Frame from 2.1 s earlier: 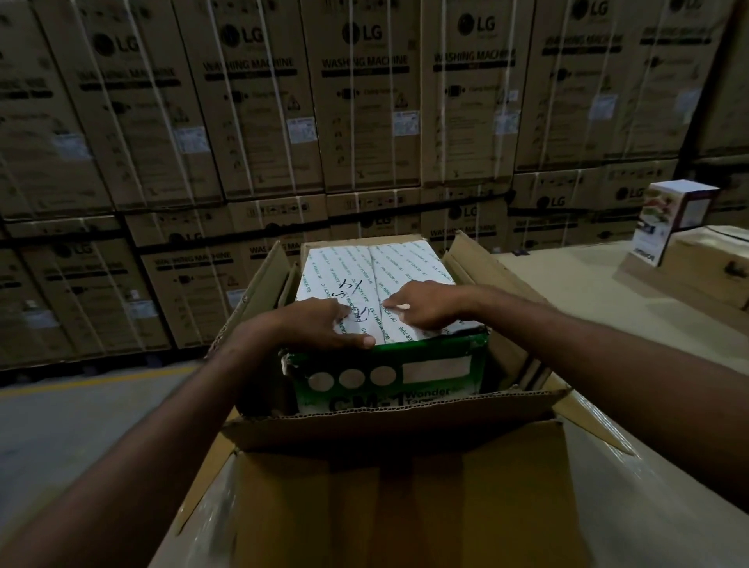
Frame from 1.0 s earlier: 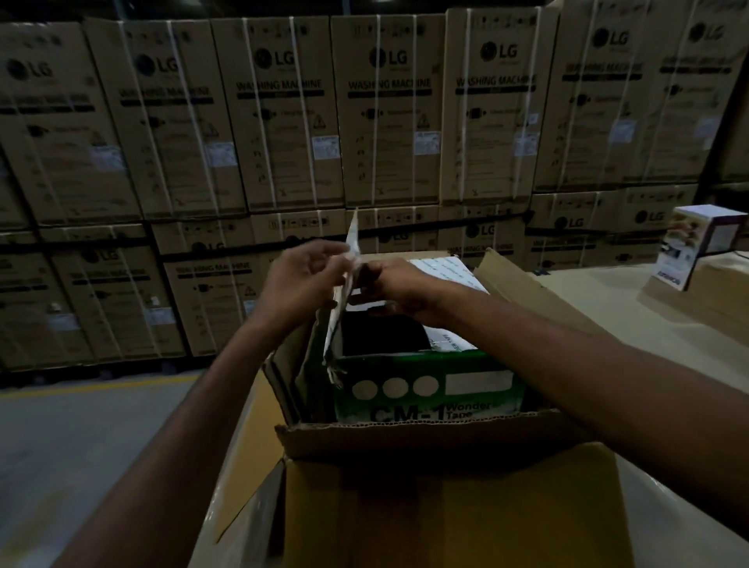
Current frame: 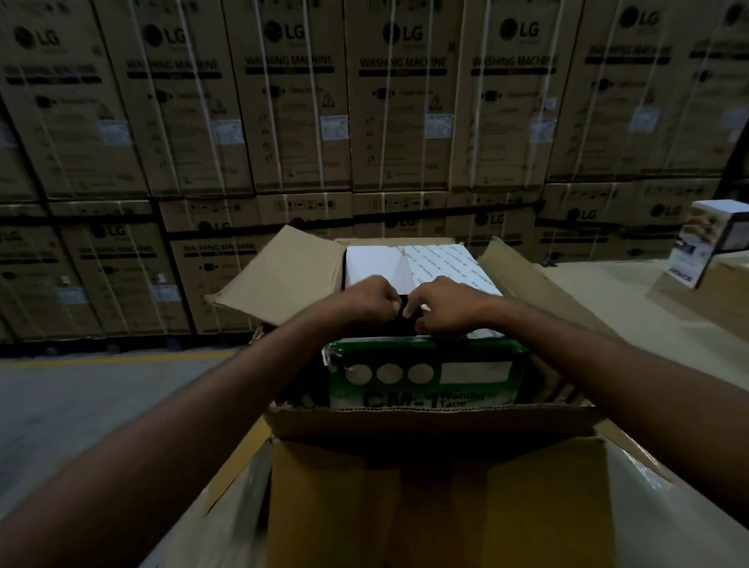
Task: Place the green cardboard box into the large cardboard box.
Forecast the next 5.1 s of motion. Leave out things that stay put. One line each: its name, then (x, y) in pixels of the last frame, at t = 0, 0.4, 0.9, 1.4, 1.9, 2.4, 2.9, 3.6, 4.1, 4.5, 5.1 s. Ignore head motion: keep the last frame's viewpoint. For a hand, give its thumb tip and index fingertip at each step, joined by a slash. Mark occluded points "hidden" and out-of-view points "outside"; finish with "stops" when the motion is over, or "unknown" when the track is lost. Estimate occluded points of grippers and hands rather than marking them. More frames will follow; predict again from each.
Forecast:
green and white CM-1 tape box: (421, 330) (428, 329) (424, 334) (412, 335) (431, 330) (416, 340) (407, 338) (409, 346) (412, 341) (410, 355) (407, 342)
left hand: (392, 310)/(393, 320) (486, 277)/(503, 255) (522, 305)/(532, 303) (399, 324)/(376, 344) (391, 247)/(391, 261) (389, 323)/(383, 324) (376, 302)/(385, 263) (375, 298)/(383, 241) (375, 244)/(381, 231) (365, 236)/(363, 203) (355, 275)/(342, 241)
right hand: (418, 325)/(406, 317) (500, 237)/(493, 236) (533, 296)/(521, 284) (439, 317)/(454, 330) (478, 248)/(484, 267) (451, 314)/(428, 312) (426, 305)/(413, 275) (420, 284)/(409, 244) (426, 238)/(423, 234) (436, 236)/(436, 211) (443, 270)/(454, 245)

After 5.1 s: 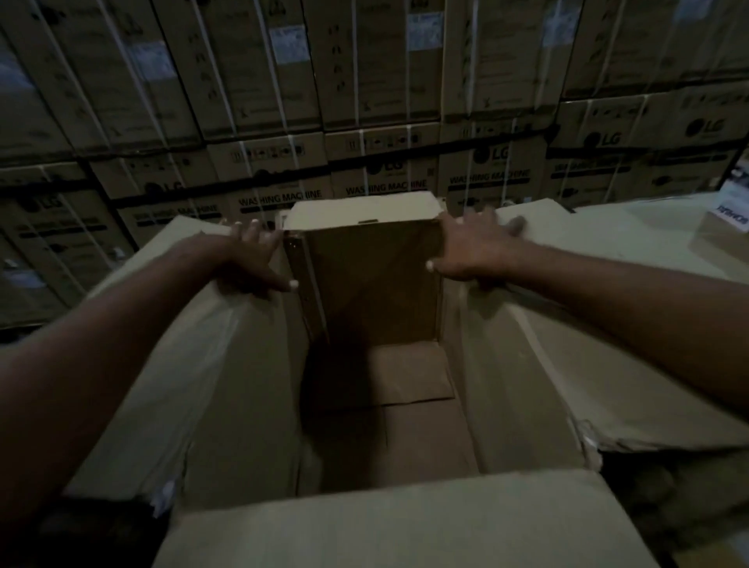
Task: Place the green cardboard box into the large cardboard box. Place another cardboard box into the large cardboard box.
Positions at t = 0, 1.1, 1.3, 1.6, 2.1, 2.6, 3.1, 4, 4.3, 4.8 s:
green and white CM-1 tape box: (380, 369) outside stops
left hand: (295, 280)/(275, 224) (308, 479)/(295, 392) outside unknown
right hand: (428, 263)/(444, 218) (683, 450)/(617, 409) outside outside outside outside outside outside outside outside

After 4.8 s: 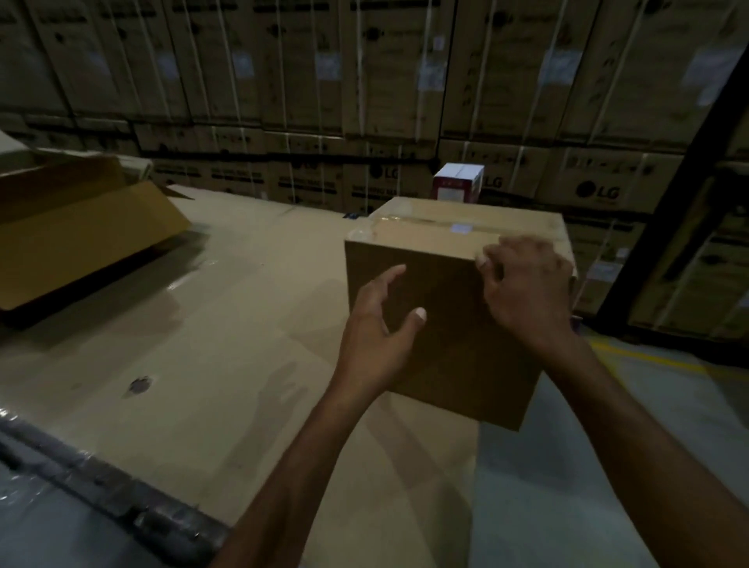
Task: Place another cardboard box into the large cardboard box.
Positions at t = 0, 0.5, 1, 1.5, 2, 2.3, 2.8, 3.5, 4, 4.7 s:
tall brown taped cardboard box: (456, 310) (440, 313) (424, 311) (355, 331) (256, 351) (128, 322) outside outside outside outside
left hand: (421, 303)/(403, 259) (446, 261)/(435, 251) (439, 279)/(375, 278) (315, 294)/(305, 291) (157, 342)/(148, 331) outside outside unknown
right hand: (486, 256)/(490, 244) (513, 232)/(512, 225) (523, 218)/(522, 222) (439, 249)/(437, 273) (332, 268)/(331, 300) (205, 313)/(205, 296) outside outside outside outside

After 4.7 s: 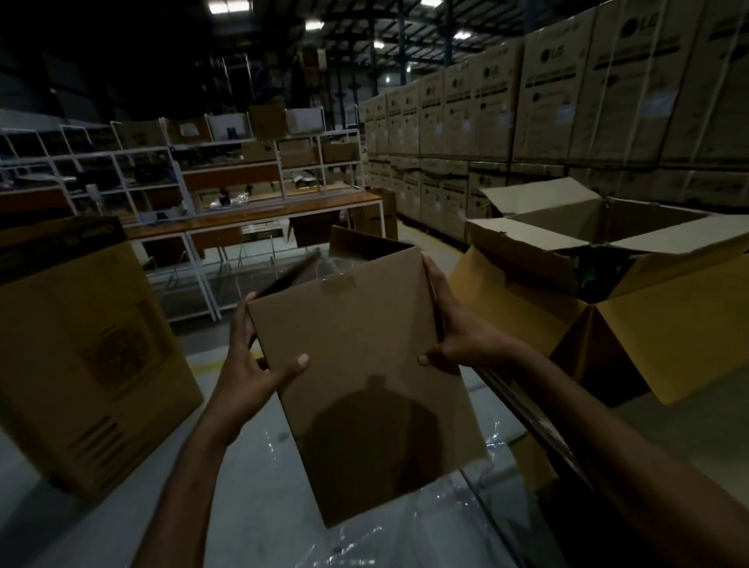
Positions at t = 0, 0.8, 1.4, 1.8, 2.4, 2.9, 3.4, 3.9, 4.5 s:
tall brown taped cardboard box: (363, 375) (349, 190) hidden hidden (560, 151) (557, 153) (545, 166) (556, 203) (552, 198)
left hand: (310, 358)/(261, 293) (316, 195)/(284, 150) unknown
right hand: (420, 355)/(424, 252) (391, 183)/(402, 120) unknown

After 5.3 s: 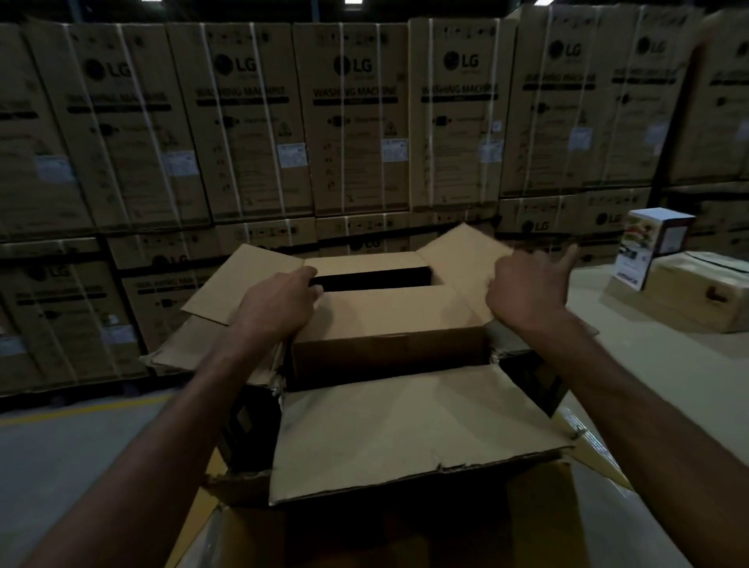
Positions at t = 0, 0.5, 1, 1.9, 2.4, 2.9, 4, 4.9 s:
tall brown taped cardboard box: (392, 316) (380, 323) (375, 329) (366, 350) (367, 342) (374, 334) (348, 272) (348, 272)
left hand: (318, 283)/(316, 268) (309, 233)/(312, 245) (340, 355)/(366, 327) (314, 294)/(313, 259) (305, 302)/(303, 266) (305, 314)/(298, 289) (520, 371)/(483, 348) outside
right hand: (503, 284)/(507, 287) (472, 234)/(452, 255) (440, 326)/(414, 321) (393, 273)/(380, 256) (415, 288)/(409, 255) (452, 297)/(437, 283) (589, 349)/(570, 337) outside

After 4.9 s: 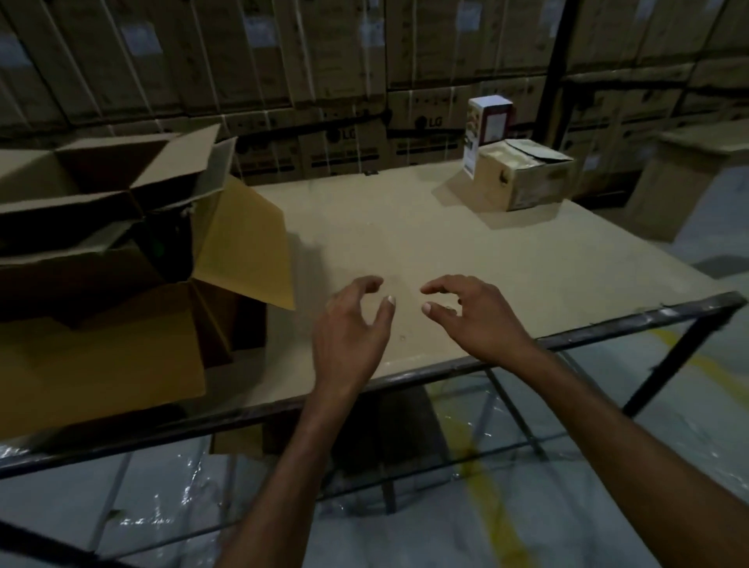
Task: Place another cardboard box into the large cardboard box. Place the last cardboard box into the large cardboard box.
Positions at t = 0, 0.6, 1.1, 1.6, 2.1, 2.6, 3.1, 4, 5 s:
small worn cardboard box with tape marks: (523, 173) (523, 173) (523, 173) (523, 173) (523, 173) (523, 173) (520, 175) (597, 169) (546, 281)
left hand: (396, 291)/(385, 274) (515, 241)/(503, 227) (559, 235)/(544, 225) (642, 225)/(616, 216) (707, 194)/(672, 195) (598, 142)/(582, 146) (542, 158)/(527, 165) (697, 194)/(677, 196) (685, 248)/(638, 273)
right hand: (429, 301)/(426, 288) (543, 254)/(540, 245) (575, 239)/(568, 232) (628, 238)/(618, 231) (674, 199)/(665, 193) (598, 149)/(590, 152) (566, 153)/(558, 153) (698, 174)/(689, 136) (620, 181)/(572, 190)

